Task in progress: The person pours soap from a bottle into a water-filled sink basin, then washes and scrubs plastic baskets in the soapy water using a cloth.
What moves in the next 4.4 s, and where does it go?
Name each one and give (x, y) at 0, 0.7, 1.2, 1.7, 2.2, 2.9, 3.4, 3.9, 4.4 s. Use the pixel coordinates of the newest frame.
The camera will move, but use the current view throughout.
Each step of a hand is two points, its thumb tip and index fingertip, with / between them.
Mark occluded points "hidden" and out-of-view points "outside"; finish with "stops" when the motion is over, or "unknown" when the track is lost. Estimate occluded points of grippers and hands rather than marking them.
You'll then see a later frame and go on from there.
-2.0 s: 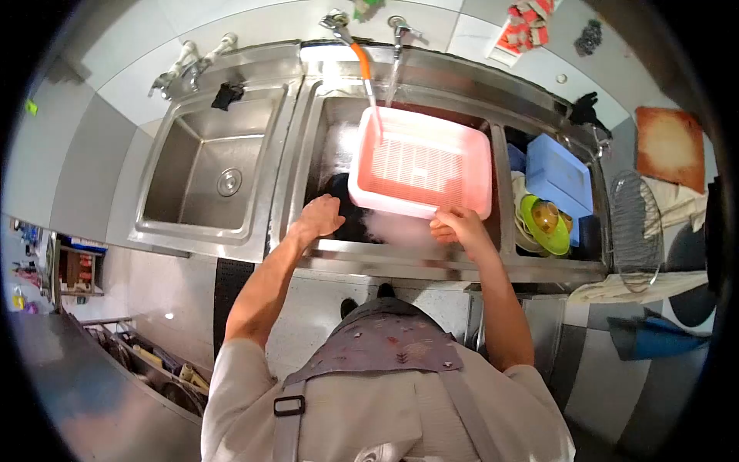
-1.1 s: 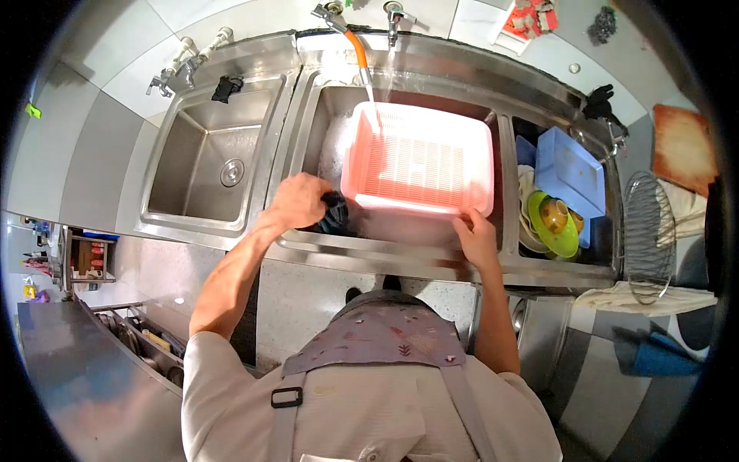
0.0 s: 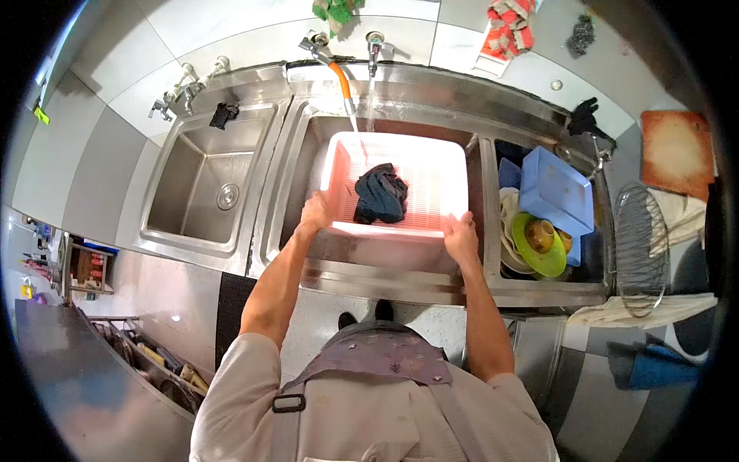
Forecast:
pink plastic basket: (398, 185) (384, 177) (383, 178) (382, 188) (380, 189) (383, 185) (393, 190) (391, 182) (400, 187)
stack of pink plastic baskets: (402, 196) (387, 189) (386, 189) (384, 198) (383, 199) (386, 196) (393, 202) (393, 193) (401, 199)
left hand: (331, 208)/(318, 197) (316, 196)/(303, 175) (326, 227)/(319, 209) (323, 230)/(315, 218) (317, 233)/(309, 213) (314, 233)/(308, 213) (329, 248)/(322, 230) (334, 231)/(330, 221) (336, 233)/(327, 229)
right hand: (448, 221)/(467, 214) (430, 205)/(451, 192) (422, 213)/(442, 204) (426, 222)/(426, 227) (421, 221)/(426, 228) (426, 212)/(439, 214) (441, 222)/(443, 225) (439, 209)/(440, 210) (444, 224)/(442, 220)

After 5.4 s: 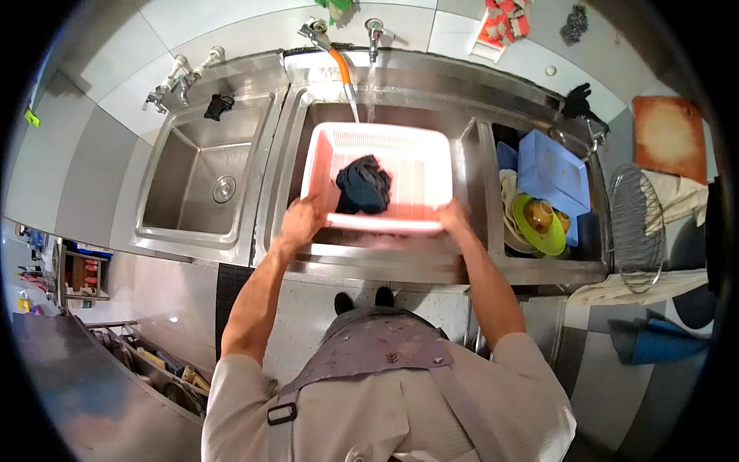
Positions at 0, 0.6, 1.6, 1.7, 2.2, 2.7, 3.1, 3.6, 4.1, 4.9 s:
pink plastic basket: (393, 177) (402, 171) (400, 175) (400, 169) (401, 155) (402, 155) (398, 163) (405, 178) (406, 167) (407, 166)
stack of pink plastic baskets: (393, 188) (403, 183) (400, 186) (400, 180) (401, 166) (403, 166) (401, 174) (407, 188) (408, 178) (407, 177)
left hand: (327, 222)/(320, 213) (344, 216)/(337, 213) (325, 194)/(315, 186) (326, 188)/(315, 182) (331, 182)/(319, 174) (330, 178)/(319, 174) (329, 205)/(315, 200) (321, 203)/(310, 197) (329, 193)/(319, 187) (330, 192)/(318, 185)
right hand: (439, 215)/(439, 210) (453, 206)/(454, 200) (444, 218)/(450, 214) (446, 207)/(460, 202) (452, 180)/(462, 173) (451, 180)/(461, 173) (447, 179)/(456, 172) (450, 209)/(464, 197) (453, 191)/(463, 185) (452, 188)/(460, 185)

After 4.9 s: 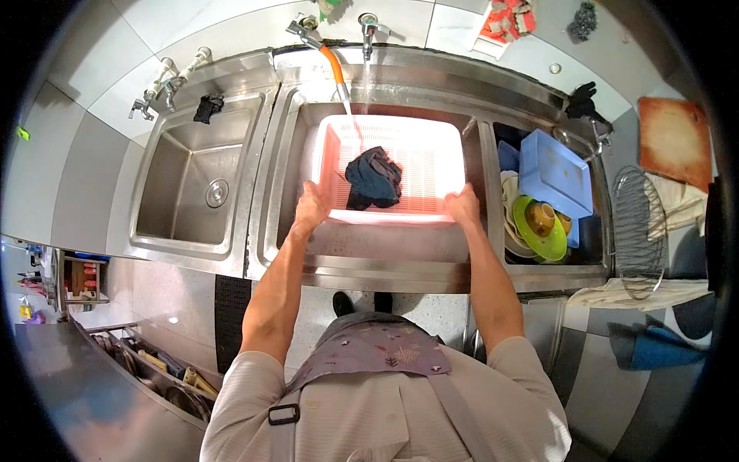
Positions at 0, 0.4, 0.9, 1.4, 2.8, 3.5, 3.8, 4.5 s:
pink plastic basket: (404, 169) (404, 167) (404, 161) (399, 164) (394, 166) (394, 160) (394, 164) (427, 154)
stack of pink plastic baskets: (404, 180) (404, 179) (404, 173) (401, 178) (400, 180) (396, 172) (396, 177) (427, 193)
left hand: (324, 197)/(312, 190) (324, 193)/(312, 187) (323, 187)/(311, 181) (320, 184)/(313, 178) (322, 202)/(308, 196) (319, 195)/(308, 191) (318, 199)/(317, 202) (337, 185)/(341, 190)
right hand: (451, 192)/(460, 187) (452, 189)/(460, 185) (449, 185)/(457, 181) (441, 184)/(450, 185) (443, 190)/(462, 174) (438, 185)/(446, 178) (436, 182)/(435, 178) (504, 162)/(505, 164)

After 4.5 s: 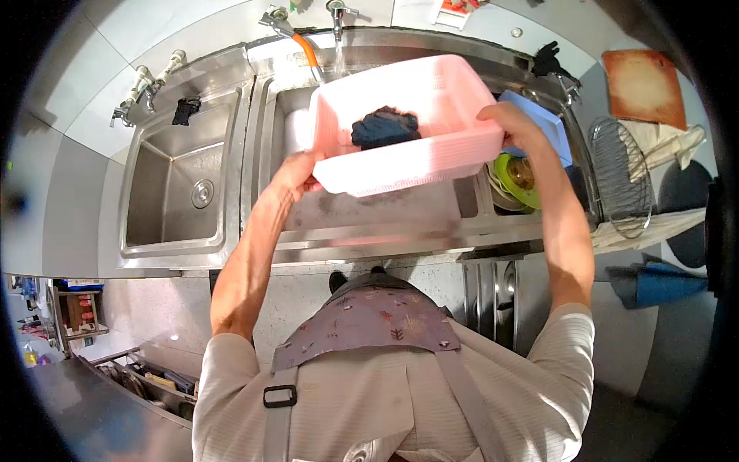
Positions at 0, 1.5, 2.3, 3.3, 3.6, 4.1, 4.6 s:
pink plastic basket: (406, 115) (527, 158) (569, 147) (355, 148) (360, 158) (361, 157) (366, 150)
stack of pink plastic baskets: (410, 156) (519, 194) (530, 154) stops
left hand: (324, 156)/(328, 161) (467, 152)/(449, 133) (511, 171)/(501, 138) (295, 193)/(284, 181) (303, 198)/(294, 182) (314, 197)/(301, 181) (329, 196)/(313, 194)
right hand: (479, 115)/(481, 119) (574, 196)/(570, 190) (627, 179)/(627, 180) (422, 160)/(431, 146) (422, 178)/(430, 157) (424, 179)/(432, 163) (426, 179)/(433, 171)

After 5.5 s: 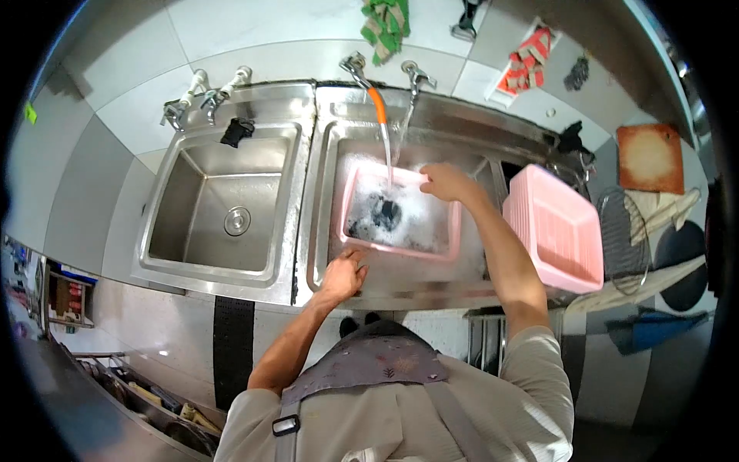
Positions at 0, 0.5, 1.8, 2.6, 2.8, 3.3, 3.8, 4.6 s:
left hand: (365, 269)/(362, 256) (363, 263)/(359, 257) (352, 258)/(353, 254) (168, 127)/(155, 123) (172, 122)/(157, 113) (167, 115)/(164, 113) (183, 99)/(180, 101) (206, 103)/(202, 106)
right hand: (424, 186)/(426, 176) (361, 79)/(361, 66) (405, 200)/(410, 197) (432, 103)/(444, 85) (418, 82)/(432, 74) (414, 82)/(423, 77) (408, 81)/(422, 77) (420, 178)/(433, 159)

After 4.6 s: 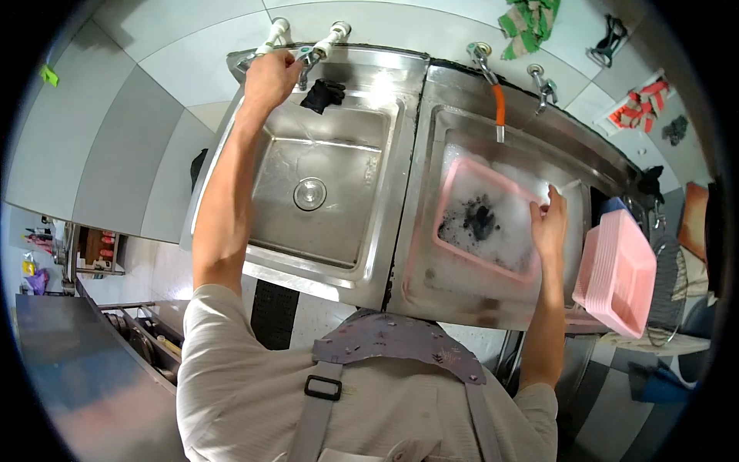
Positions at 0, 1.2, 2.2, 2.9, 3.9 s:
small black rag: (322, 95) (333, 87) (407, 100) stops
left hand: (300, 61)/(290, 64) (337, 95)/(319, 79) (329, 79)/(322, 58) (313, 65)/(301, 76) (329, 59)/(312, 69)
right hand: (536, 203)/(552, 186) (501, 278)/(506, 272) (497, 279)/(499, 277) stops

